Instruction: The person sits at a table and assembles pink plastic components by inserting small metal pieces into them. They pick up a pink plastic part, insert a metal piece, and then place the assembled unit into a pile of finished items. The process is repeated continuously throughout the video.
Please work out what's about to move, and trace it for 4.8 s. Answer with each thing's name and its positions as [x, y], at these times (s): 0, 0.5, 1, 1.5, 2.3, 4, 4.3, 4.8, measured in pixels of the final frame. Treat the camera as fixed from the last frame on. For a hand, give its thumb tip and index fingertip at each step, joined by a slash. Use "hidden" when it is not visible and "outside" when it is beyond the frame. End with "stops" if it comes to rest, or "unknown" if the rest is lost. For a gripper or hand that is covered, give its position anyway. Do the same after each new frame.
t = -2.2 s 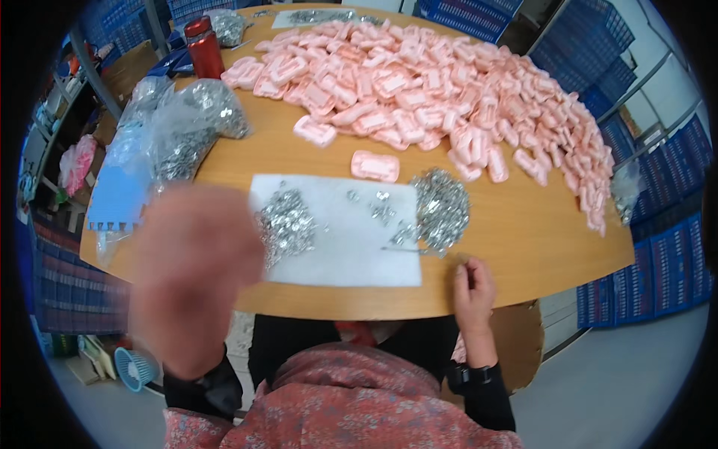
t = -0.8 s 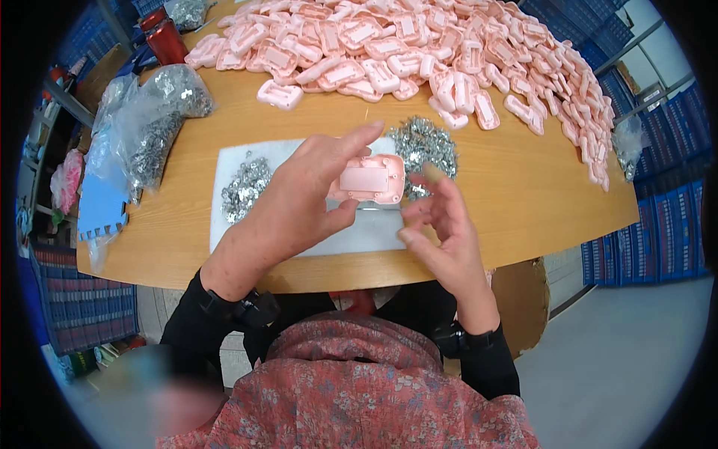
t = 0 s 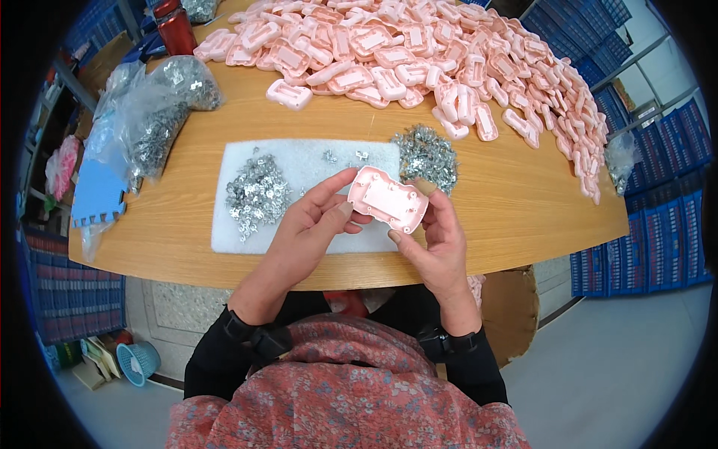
pink plastic shell: [388, 200] [380, 203] [321, 215] [326, 220] [315, 211] stops
small thin screwdriver: [390, 209] [390, 209] [390, 209] [390, 209] [390, 209] [390, 209] [385, 210] [375, 204]
left hand: [350, 206]/[357, 173] [353, 210]/[353, 166] [334, 205]/[346, 186] [325, 201]/[347, 190] [288, 182]/[332, 174] [283, 179]/[327, 171] stops
right hand: [390, 235]/[417, 182] [386, 236]/[402, 198] [407, 245]/[405, 232] [401, 180]/[403, 170] [353, 152]/[352, 141] [419, 202]/[418, 192] [411, 220]/[407, 212] [390, 203]/[386, 193]

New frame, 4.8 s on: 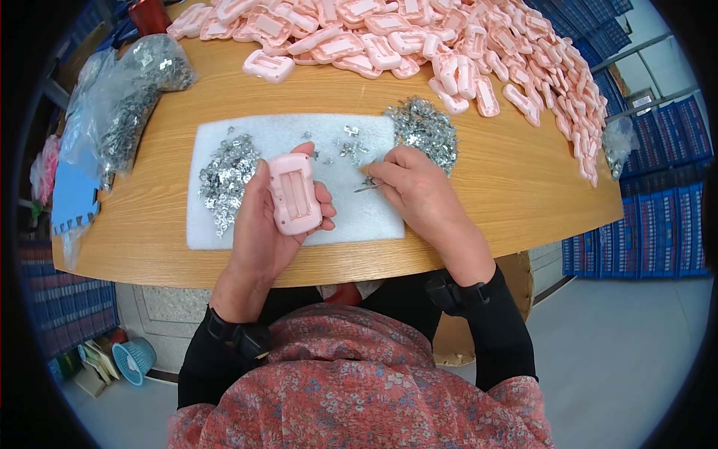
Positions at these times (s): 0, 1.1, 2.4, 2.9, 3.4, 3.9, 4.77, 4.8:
pink plastic shell: [294, 194] [321, 181] [322, 188] [317, 173] [338, 185] [343, 219] [353, 220] [354, 220]
small thin screwdriver: [368, 187] [401, 189] [395, 175] [420, 167] hidden hidden hidden hidden
small metal contact piece: hidden [361, 189] [356, 182] [387, 179] [378, 214] [380, 199] [362, 195] [362, 196]
left hand: [259, 161]/[313, 147] [350, 193]/[342, 159] [351, 184]/[350, 166] [304, 145]/[336, 134] [310, 151]/[340, 147] [333, 185]/[365, 180] [340, 189]/[363, 181] [340, 190]/[363, 181]
right hand: [385, 185]/[380, 174] [375, 189]/[381, 185] [367, 181]/[359, 184] [388, 177]/[375, 183] [384, 212]/[375, 214] [390, 204]/[388, 200] [374, 202]/[377, 190] [375, 203]/[375, 189]

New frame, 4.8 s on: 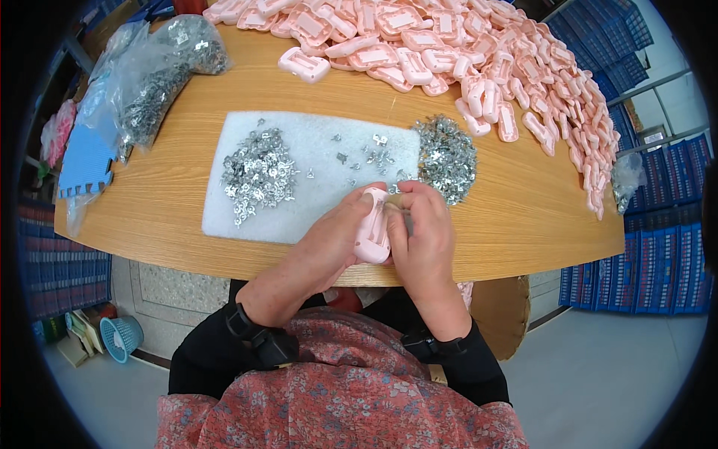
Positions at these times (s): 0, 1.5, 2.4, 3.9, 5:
pink plastic shell: [374, 226] [381, 242] [343, 217] [300, 202] [335, 223]
small thin screwdriver: hidden hidden [387, 267] hidden [400, 205]
left hand: [365, 195]/[386, 189] [374, 220]/[389, 199] [355, 192]/[372, 187] [322, 197]/[332, 169] [326, 179]/[366, 190]
right hand: [396, 212]/[399, 199] [406, 223]/[402, 211] [366, 247]/[376, 220] [351, 179]/[358, 168] [371, 205]/[377, 188]

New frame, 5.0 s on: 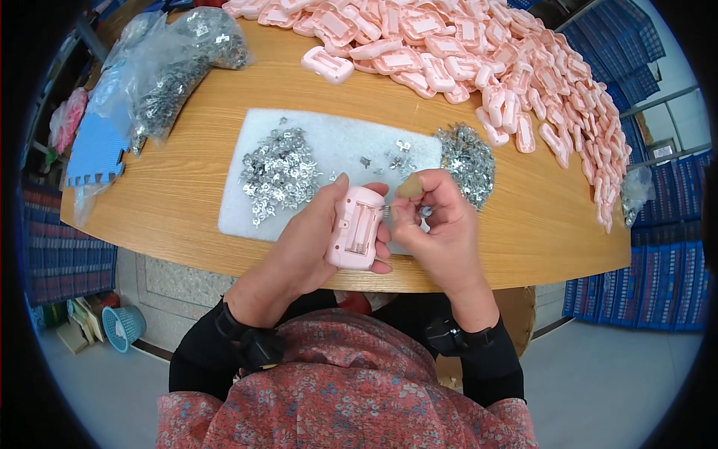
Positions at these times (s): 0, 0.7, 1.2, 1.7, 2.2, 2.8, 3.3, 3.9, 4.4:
pink plastic shell: [357, 228] [366, 237] [370, 241] [370, 240] [378, 248] [353, 240] [351, 242] [351, 244] [344, 245]
small thin screwdriver: [424, 213] [430, 214] [413, 231] [429, 224] [431, 217] [432, 228] [426, 223] [427, 223] [445, 224]
left hand: [351, 183]/[389, 195] [354, 189]/[386, 200] [368, 194]/[395, 201] [365, 192]/[390, 199] [377, 227]/[390, 201] [363, 212]/[392, 215] [360, 214]/[392, 217] [366, 217]/[395, 223] [356, 219]/[390, 223]
right hand: [395, 212]/[402, 195] [399, 212]/[410, 195] [391, 225]/[399, 210] [400, 221]/[411, 201] [395, 225]/[402, 208] [392, 227]/[398, 207] [385, 227]/[396, 208] [384, 230]/[391, 215] [404, 228]/[409, 214]

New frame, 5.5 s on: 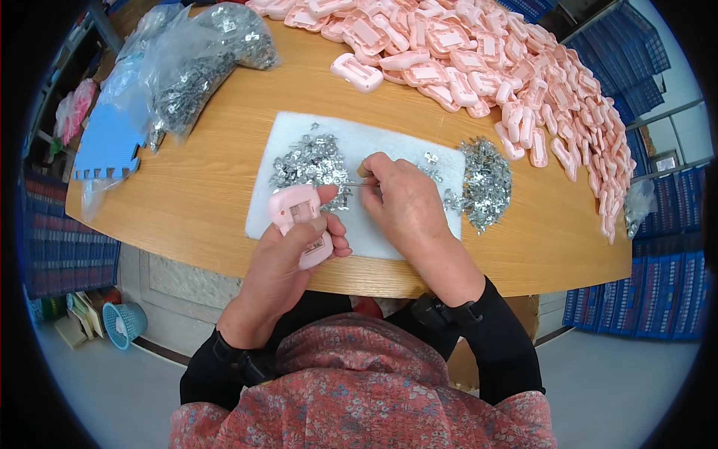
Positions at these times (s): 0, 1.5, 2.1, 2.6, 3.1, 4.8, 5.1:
pink plastic shell: [301, 224] [369, 212] [386, 242] [388, 240] [401, 254] [514, 327] hidden
small thin screwdriver: [362, 185] [449, 207] [431, 223] [456, 231] [460, 218] hidden hidden
left hand: [319, 219]/[332, 193] [397, 223]/[402, 196] [371, 197]/[416, 230] [370, 197]/[412, 216] [402, 241]/[411, 216] [419, 160]/[415, 157] [366, 86]/[355, 51]
right hand: [370, 189]/[373, 175] [416, 223]/[421, 204] [409, 223]/[421, 201] [430, 224]/[434, 210] [427, 229]/[422, 215] [526, 326]/[524, 321] [517, 318]/[516, 312]

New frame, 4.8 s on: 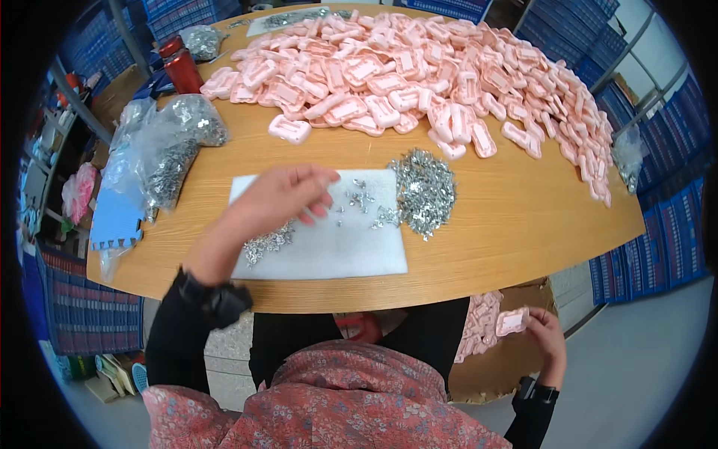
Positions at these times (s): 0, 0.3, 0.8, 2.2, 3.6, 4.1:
pink plastic shell: [289, 129] [293, 129] [316, 160] [295, 250] [327, 242] [319, 244]
left hand: [330, 190]/[337, 187] [299, 138]/[284, 111] [322, 181]/[325, 124] [298, 229]/[323, 223] [330, 220]/[354, 213] [291, 205]/[345, 204]
right hand: [525, 318]/[522, 313] [512, 312]/[511, 306] [425, 264]/[420, 250] [342, 237]/[340, 220] [365, 236]/[365, 237] [369, 247]/[370, 237]

